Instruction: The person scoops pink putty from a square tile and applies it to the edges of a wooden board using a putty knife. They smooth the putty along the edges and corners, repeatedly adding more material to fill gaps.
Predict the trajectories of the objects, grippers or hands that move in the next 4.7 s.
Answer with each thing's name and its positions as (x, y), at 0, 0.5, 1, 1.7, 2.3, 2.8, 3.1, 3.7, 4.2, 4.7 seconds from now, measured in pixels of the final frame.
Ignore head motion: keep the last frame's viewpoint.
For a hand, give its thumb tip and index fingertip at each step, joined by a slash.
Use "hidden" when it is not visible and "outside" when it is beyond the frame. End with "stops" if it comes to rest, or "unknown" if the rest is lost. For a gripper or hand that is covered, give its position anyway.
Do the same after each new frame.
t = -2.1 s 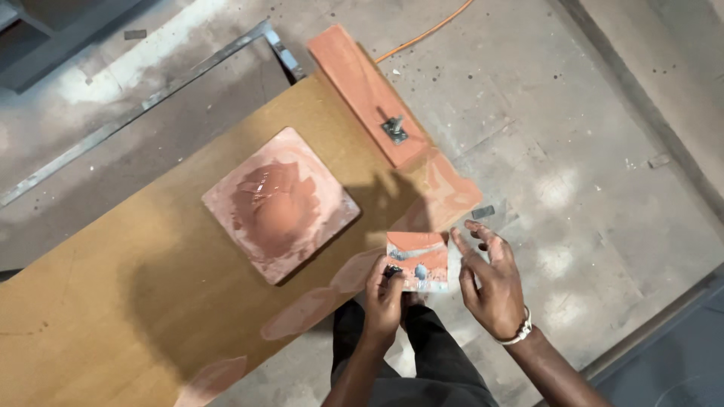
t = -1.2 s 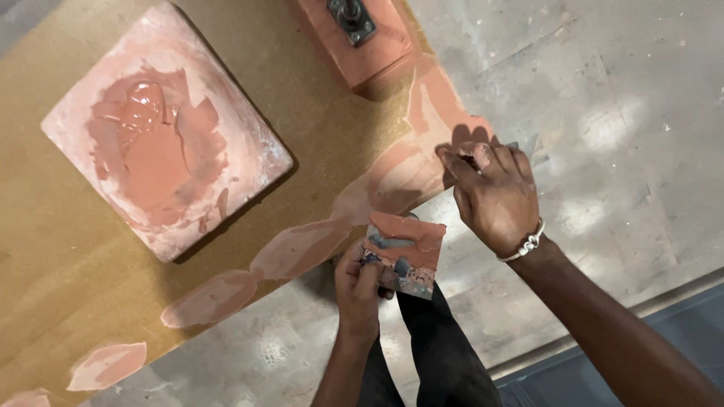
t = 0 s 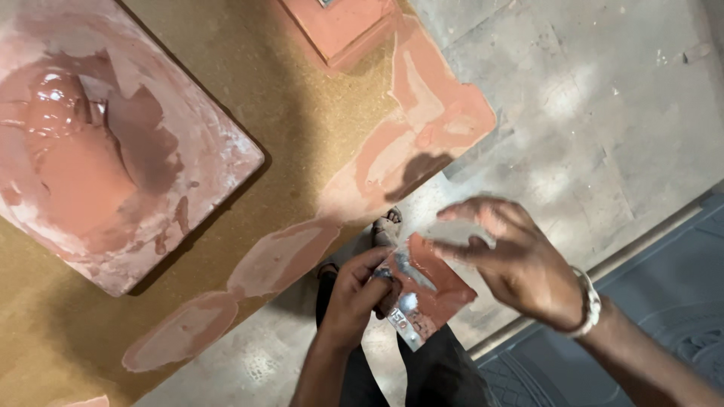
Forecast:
small metal putty scraper: (421, 293) (430, 253) (421, 264) (403, 292) (356, 316) (317, 348) (277, 375) (243, 399) outside outside
left hand: (387, 279)/(404, 256) (395, 246)/(403, 249) (389, 257)/(406, 243) (366, 276)/(386, 256) (325, 302)/(345, 288) (289, 336)/(311, 314) (249, 364)/(270, 346) (216, 392)/(230, 368) outside outside
right hand: (468, 250)/(434, 245) (500, 155)/(476, 127) (509, 167)/(478, 141) (448, 272)/(416, 277) (400, 226)/(358, 201) (357, 258)/(321, 250) (302, 301)/(265, 274) (240, 334)/(200, 327) (217, 354)/(168, 340) outside

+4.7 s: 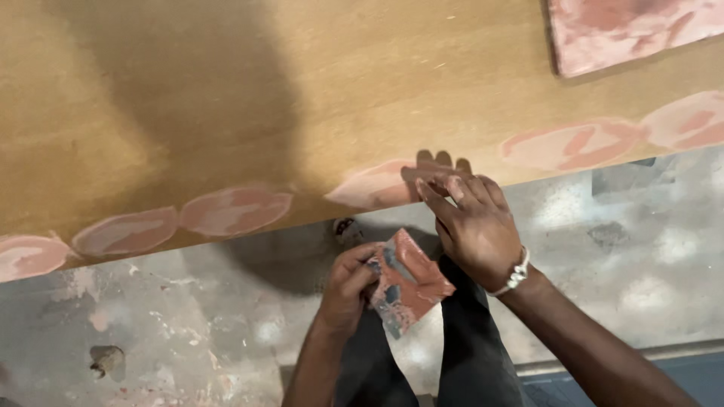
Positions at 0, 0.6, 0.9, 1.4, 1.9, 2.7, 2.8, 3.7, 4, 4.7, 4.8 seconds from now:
small metal putty scraper: (405, 283) (361, 307) (353, 318) (340, 289) (313, 294) (212, 312) (211, 318) (204, 341) (170, 341) (83, 326) (74, 330)
left hand: (376, 264)/(392, 249) (336, 283)/(360, 268) (326, 297)/(349, 284) (318, 271)/(334, 263) (292, 272)/(308, 271) (194, 296)/(211, 287) (192, 301)/(209, 291) (183, 319)/(203, 298) (150, 317)/(173, 301) (68, 313)/(78, 304) (62, 315)/(74, 310)
right hand: (444, 211)/(423, 183) (405, 289)/(359, 262) (414, 318)/(364, 313) (415, 209)/(400, 183) (425, 223)/(401, 189) (277, 241)/(251, 214) (287, 237)/(257, 205) (220, 332)/(153, 321) (190, 341)/(131, 322) (130, 264)/(110, 239) (140, 282)/(113, 251)

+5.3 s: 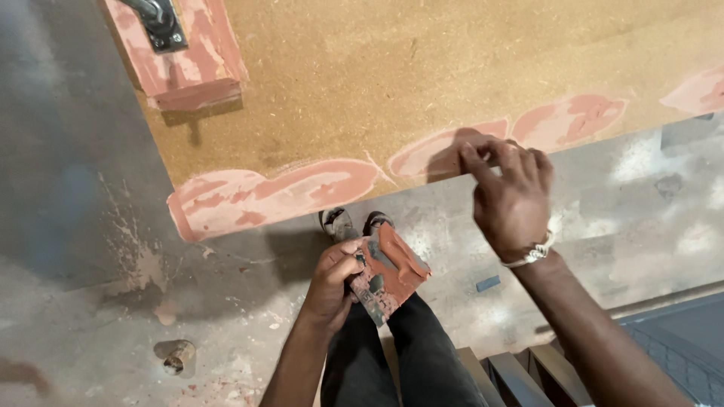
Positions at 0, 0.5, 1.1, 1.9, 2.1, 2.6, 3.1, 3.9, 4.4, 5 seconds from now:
small metal putty scraper: (386, 272) (386, 286) (268, 297) (185, 310) (186, 312) (191, 300) (204, 298) (202, 302) stops
left hand: (358, 263)/(375, 243) (359, 273)/(371, 264) (239, 285)/(259, 272) (159, 304)/(178, 276) (160, 306)/(180, 277) (165, 286)/(180, 270) (181, 278)/(197, 266) (178, 286)/(193, 270) (179, 287)/(191, 277) (173, 271)/(197, 253)
right hand: (490, 177)/(464, 147) (495, 180)/(464, 160) (357, 223)/(314, 189) (235, 251)/(194, 220) (242, 257)/(198, 228) (220, 225)/(188, 198) (234, 304)/(180, 298) (269, 241)/(233, 211) (274, 229)/(234, 200) (214, 290)/(137, 263)

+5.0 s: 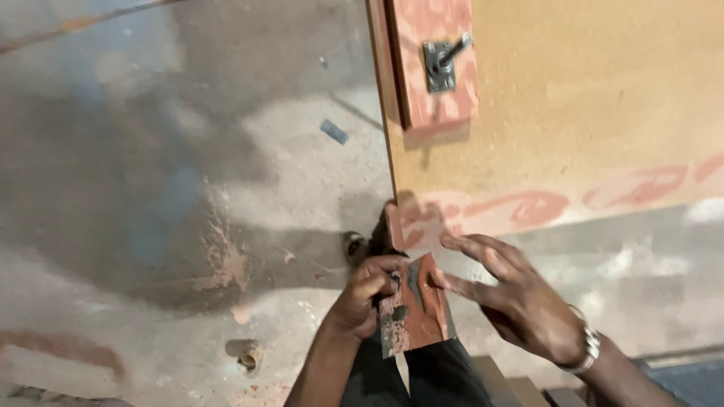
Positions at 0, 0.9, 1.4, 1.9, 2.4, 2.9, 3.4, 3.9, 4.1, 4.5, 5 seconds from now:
small metal putty scraper: (414, 308) (524, 392) outside outside outside outside outside (528, 58) (559, 99) (544, 99) (547, 98)
left hand: (391, 279)/(411, 264) (490, 363)/(515, 362) outside outside outside outside outside (556, 153)/(549, 138) (529, 178)/(526, 164) (522, 175)/(519, 161) (528, 175)/(526, 163)
right hand: (478, 300)/(437, 270) outside outside outside outside outside outside (545, 64)/(511, 59) (578, 96)/(540, 92) (545, 97)/(525, 106) (558, 117)/(545, 110)

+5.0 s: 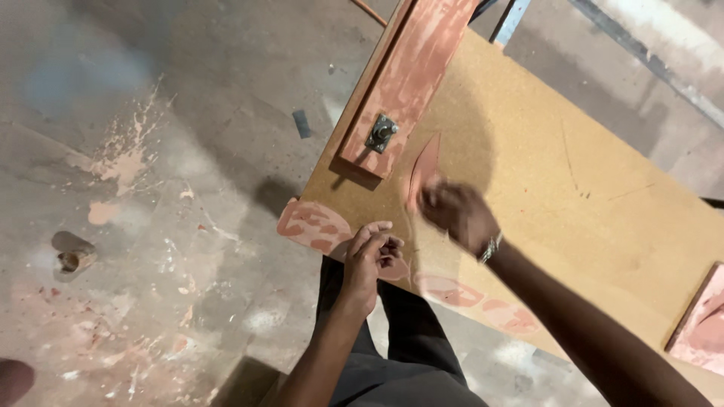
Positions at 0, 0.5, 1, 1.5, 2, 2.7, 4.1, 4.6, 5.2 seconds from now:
small metal putty scraper: (430, 199) (428, 186) (425, 169) (556, 302) (666, 344) (557, 198) (716, 362) outside outside
square tile with pink putty: (704, 328) (704, 328) (704, 328) (704, 328) (704, 328) (704, 328) outside outside outside
left hand: (383, 234)/(389, 227) (379, 237)/(386, 229) (381, 237)/(388, 230) (472, 244)/(467, 272) (596, 316)/(591, 331) (561, 315)/(564, 316) (682, 343)/(667, 322) outside/(714, 342) outside/(720, 398)
right hand: (428, 214)/(425, 206) (432, 198)/(419, 182) (436, 170)/(429, 162) (563, 318)/(552, 291) (663, 358)/(664, 333) (565, 206)/(556, 199) outside/(716, 353) outside outside

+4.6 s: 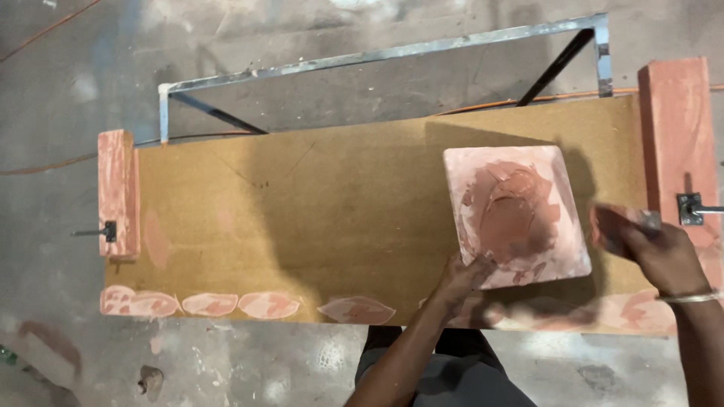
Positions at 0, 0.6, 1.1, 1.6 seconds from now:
small metal putty scraper: (622, 231) (525, 262) (411, 345) (397, 366)
square tile with pink putty: (515, 216) (486, 302) (393, 362) (352, 375)
left hand: (487, 255)/(489, 249) (462, 327)/(470, 315) (356, 372)/(371, 358) outside/(347, 387)
right hand: (628, 232)/(618, 228) (525, 271)/(521, 260) (416, 352)/(400, 325) (397, 371)/(398, 368)

